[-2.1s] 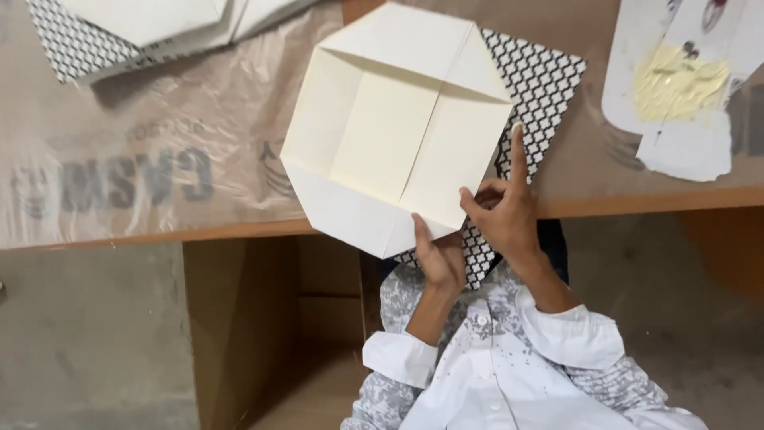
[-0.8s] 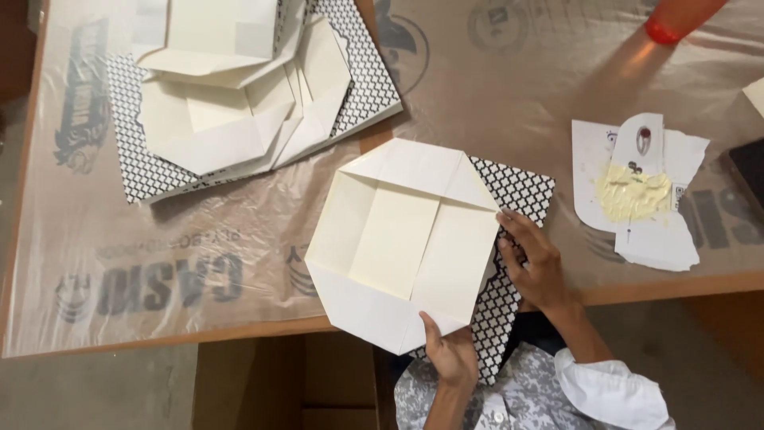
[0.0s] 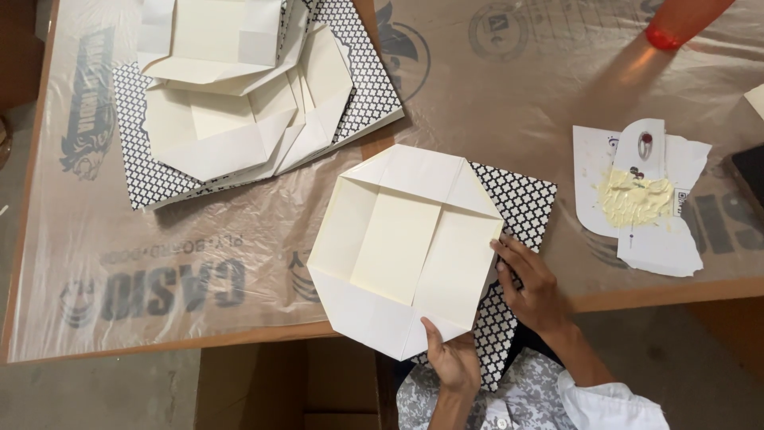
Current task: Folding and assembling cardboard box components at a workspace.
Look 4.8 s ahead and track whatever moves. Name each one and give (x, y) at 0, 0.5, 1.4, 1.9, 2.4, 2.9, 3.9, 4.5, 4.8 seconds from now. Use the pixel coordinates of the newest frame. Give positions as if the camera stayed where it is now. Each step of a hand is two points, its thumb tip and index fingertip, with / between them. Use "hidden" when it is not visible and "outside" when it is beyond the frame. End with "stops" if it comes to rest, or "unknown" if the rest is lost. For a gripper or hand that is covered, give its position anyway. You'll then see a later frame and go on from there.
cream folding box with black-and-white patterned lid: (414, 251) (414, 248) (413, 245) (417, 241) (410, 233) (402, 243) (397, 266) (398, 266) (400, 252)
left hand: (421, 321)/(436, 294) (420, 318)/(436, 290) (416, 313)/(433, 286) (419, 309)/(433, 282) (419, 302)/(432, 279) (413, 301)/(427, 279) (411, 307)/(431, 284) stops
right hand: (502, 266)/(495, 243) (490, 300)/(485, 270) (492, 318)/(473, 294) (502, 305)/(491, 278) (509, 250)/(505, 222) (498, 252)/(484, 237) (490, 293)/(468, 284) (496, 288)/(472, 277) (507, 243)/(497, 219)

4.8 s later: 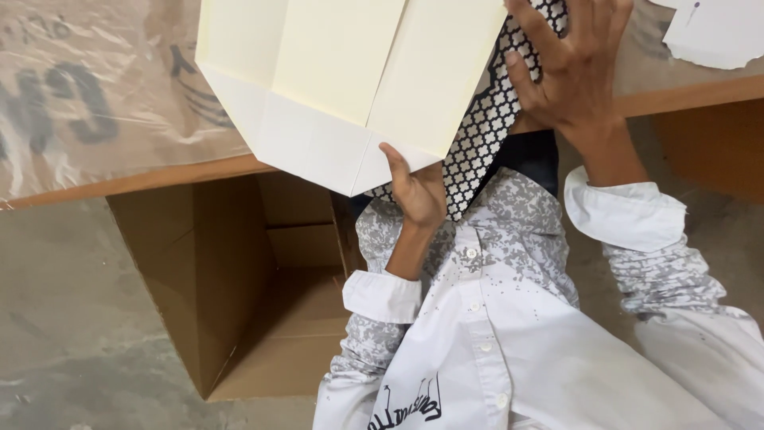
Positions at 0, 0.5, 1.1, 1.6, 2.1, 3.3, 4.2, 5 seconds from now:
cream folding box with black-and-white patterned lid: (358, 69) (360, 64) (361, 21) (356, 35) (372, 44) (366, 60) (377, 25) (367, 46)
left hand: (382, 149)/(405, 114) (394, 153)/(416, 109) (450, 112)/(435, 84) (422, 102)/(408, 113) (442, 91)/(436, 94) (437, 94)/(436, 103) (430, 88)/(428, 95) (440, 88)/(440, 93)
right hand: (519, 49)/(514, 4) (538, 157)/(555, 96) (693, 8)/outside (693, 5)/outside (535, 94)/(539, 54) (532, 134)/(502, 135) (519, 103)/(494, 73) (515, 96)/(556, 10)

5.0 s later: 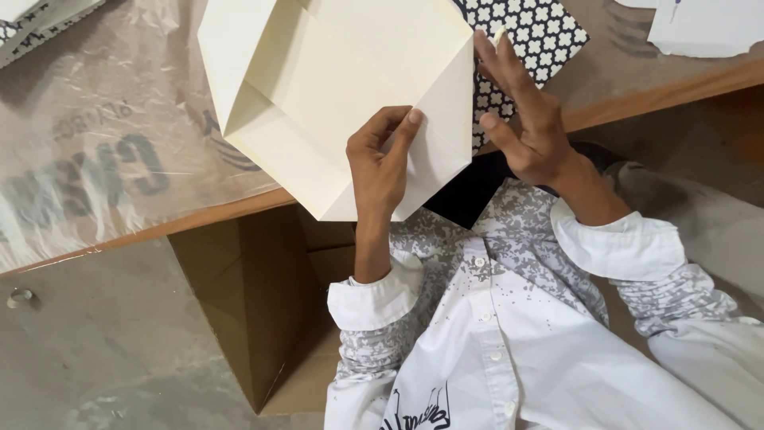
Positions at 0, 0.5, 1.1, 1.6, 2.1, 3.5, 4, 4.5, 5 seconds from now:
cream folding box with black-and-white patterned lid: (346, 81) (349, 79) (460, 62) outside hidden hidden hidden hidden hidden
cream folding box with black-and-white patterned lid: hidden hidden outside outside outside outside outside (447, 3) outside
left hand: (416, 112)/(420, 115) (418, 105)/(422, 107) (390, 184)/(381, 171) (294, 192)/(298, 177) (363, 117)/(356, 107) (481, 54)/(399, 29) (463, 67)/(452, 71) (492, 76)/(476, 79) (489, 76)/(467, 98)
right hand: (485, 115)/(506, 38) (501, 191)/(526, 134) (568, 128)/(680, 74) outside outside outside outside outside (655, 49)/(651, 11)

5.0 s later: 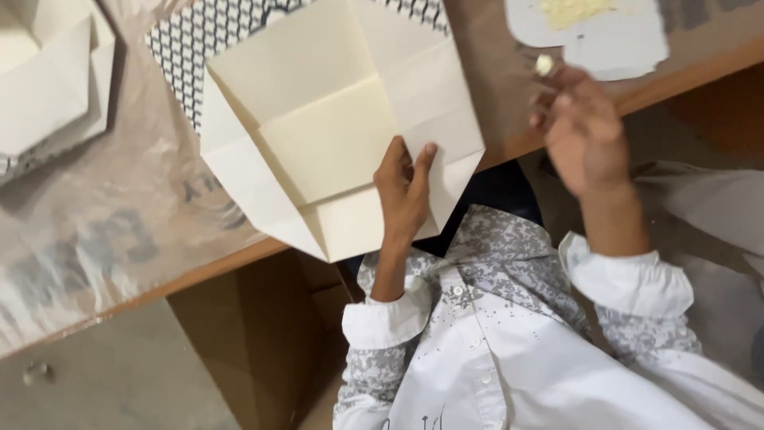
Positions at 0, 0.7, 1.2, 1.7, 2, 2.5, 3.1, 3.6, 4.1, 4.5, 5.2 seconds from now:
cream folding box with black-and-white patterned lid: (328, 119) (292, 163) (289, 171) (294, 180) (296, 168) (296, 138) (303, 130) (278, 132) (281, 130) (274, 127) (329, 110)
left hand: (430, 143)/(418, 163) (396, 127)/(399, 134) (395, 125)/(400, 133) (398, 122)/(402, 130) (395, 120)/(397, 136) (415, 122)/(412, 138) (412, 128)/(407, 144) (406, 123)/(407, 130) (406, 121)/(406, 124) (399, 111)/(406, 113) (421, 191)/(391, 158)
right hand: (561, 104)/(551, 74) (467, 173)/(468, 133) (460, 188)/(457, 157) (467, 189)/(464, 155) (462, 197)/(452, 173) (491, 230)/(512, 192) (496, 179)/(526, 130) (509, 163)/(545, 106) (499, 157)/(526, 109) (481, 155)/(500, 91) (496, 117)/(554, 38)

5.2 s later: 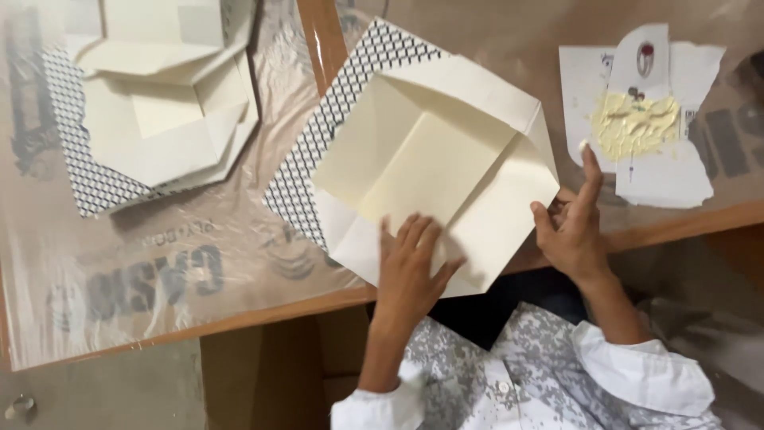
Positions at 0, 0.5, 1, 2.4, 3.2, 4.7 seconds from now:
cream folding box with black-and-white patterned lid: (418, 173) (381, 177) (385, 167) (366, 195) stops
left hand: (465, 254)/(442, 223) (460, 228)/(451, 226) (458, 216)/(446, 214) (447, 263)/(463, 259) (436, 262)/(462, 252) (432, 268)/(461, 259)
right hand: (535, 204)/(588, 149) (507, 198)/(561, 149) (530, 217)/(564, 169) (605, 147)/(624, 125) (543, 193)/(537, 168) (504, 177)/(492, 150)

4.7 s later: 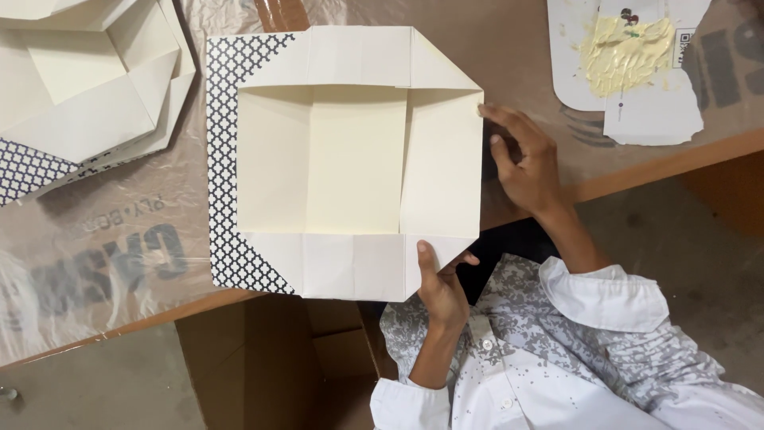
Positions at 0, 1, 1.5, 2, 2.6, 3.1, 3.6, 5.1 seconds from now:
cream folding box with black-and-white patterned lid: (346, 161) (345, 153) (343, 156) (340, 145) (346, 151) (353, 132) (353, 132) (374, 146)
left hand: (419, 243)/(450, 231) (415, 234)/(446, 225) (415, 240)/(444, 229) (412, 227)/(435, 216) (420, 233)/(445, 221) (525, 213)/(563, 212) (452, 250)/(476, 248) (470, 177)/(460, 187)
right hand: (497, 139)/(485, 107) (500, 203)/(476, 189) (510, 124)/(483, 98) (497, 216)/(468, 205) (512, 174)/(480, 151) (634, 110)/(647, 80) (634, 106)/(636, 88) (521, 201)/(531, 152)

